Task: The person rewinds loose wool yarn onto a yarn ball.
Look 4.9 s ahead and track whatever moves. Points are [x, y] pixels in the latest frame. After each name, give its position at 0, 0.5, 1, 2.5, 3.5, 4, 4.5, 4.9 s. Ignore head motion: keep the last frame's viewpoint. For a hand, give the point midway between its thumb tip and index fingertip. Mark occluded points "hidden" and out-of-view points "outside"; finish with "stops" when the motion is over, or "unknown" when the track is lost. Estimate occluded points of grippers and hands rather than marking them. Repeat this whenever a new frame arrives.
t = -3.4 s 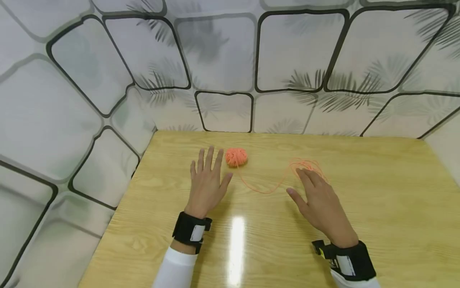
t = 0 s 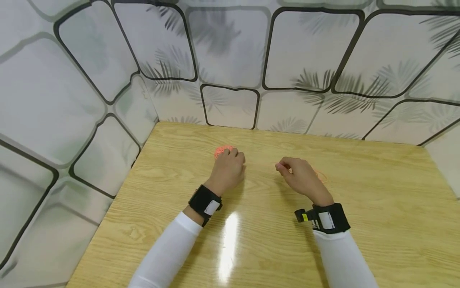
loose orange yarn strand: [316, 174] [317, 177] [305, 179] [287, 169] [285, 177] [293, 182] [304, 185] [302, 186]
left hand: [245, 164] [267, 171] [251, 157] [284, 170] [292, 173] [268, 162] [275, 163] [285, 170]
right hand: [274, 169] [274, 172] [295, 165] [279, 169] [289, 168] [314, 164] [302, 165] [294, 167]

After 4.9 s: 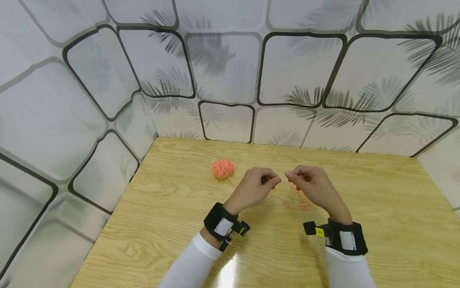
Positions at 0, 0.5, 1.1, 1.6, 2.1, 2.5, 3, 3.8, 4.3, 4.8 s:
loose orange yarn strand: [297, 196] [253, 192] [286, 192] [254, 194] [256, 193] [277, 186] [254, 193] [280, 190] [252, 192] [250, 191]
left hand: [280, 181] [251, 167] [285, 179] [261, 173] [259, 172] [277, 186] [255, 173] [285, 187] [256, 168] [244, 163]
right hand: [289, 177] [317, 175] [285, 179] [302, 183] [296, 184] [278, 185] [305, 186] [284, 188] [299, 190] [306, 187]

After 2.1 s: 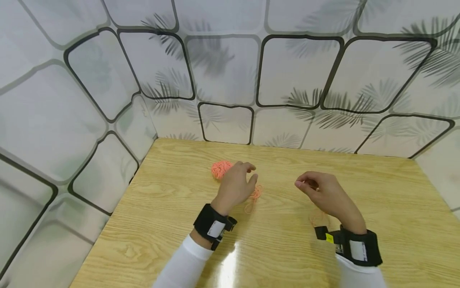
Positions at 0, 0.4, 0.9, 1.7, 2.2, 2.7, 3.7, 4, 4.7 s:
loose orange yarn strand: [255, 194] [276, 187] [253, 194] [279, 190] [251, 192] [250, 192] [254, 194] [253, 193] [272, 197]
left hand: [258, 173] [276, 187] [254, 174] [284, 188] [255, 168] [244, 164] [262, 168] [256, 166] [275, 181]
right hand: [295, 184] [277, 186] [303, 186] [283, 189] [297, 191] [305, 188] [329, 189] [328, 191] [293, 194]

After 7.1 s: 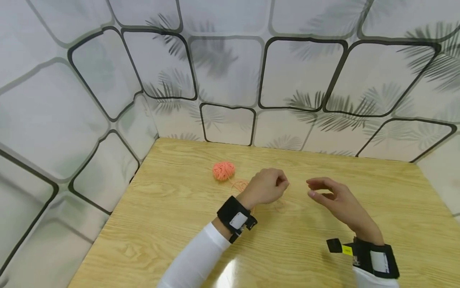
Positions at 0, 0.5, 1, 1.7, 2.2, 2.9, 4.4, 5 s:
orange yarn ball: [224, 170] [224, 170] [224, 170] [224, 170] [222, 170] [244, 170] [238, 148] [248, 158]
loose orange yarn strand: [242, 188] [253, 203] [256, 199] [267, 194] [249, 197] [249, 197] [261, 214] [263, 212]
left hand: [288, 184] [276, 176] [263, 176] [259, 181] [227, 166] [245, 169] [234, 141] [237, 147]
right hand: [307, 187] [307, 194] [329, 190] [327, 198] [306, 188] [250, 173] [250, 195] [261, 193]

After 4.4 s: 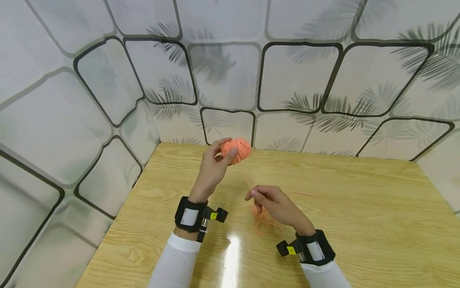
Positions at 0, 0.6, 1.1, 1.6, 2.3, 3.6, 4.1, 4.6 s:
orange yarn ball: [236, 150] [244, 159] [254, 194] [250, 172] [246, 154] [245, 174] [242, 155] [254, 191]
loose orange yarn strand: [262, 214] [264, 213] [272, 211] [267, 203] [261, 209] [267, 208] [271, 220] [278, 209]
left hand: [234, 144] [237, 149] [256, 186] [249, 164] [240, 149] [244, 166] [236, 150] [253, 179]
right hand: [251, 196] [261, 194] [266, 171] [260, 171] [256, 205] [256, 179] [255, 203] [262, 182]

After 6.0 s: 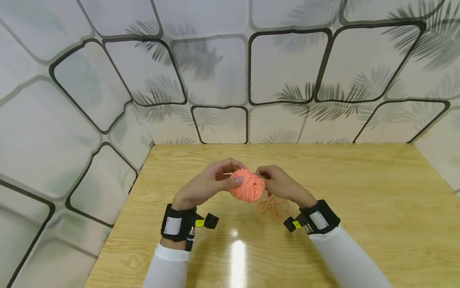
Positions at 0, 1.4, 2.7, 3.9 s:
orange yarn ball: [247, 186] [229, 156] [236, 164] [247, 205]
loose orange yarn strand: [274, 207] hidden [268, 213] [261, 174]
left hand: [243, 175] [223, 151] [231, 155] [250, 192]

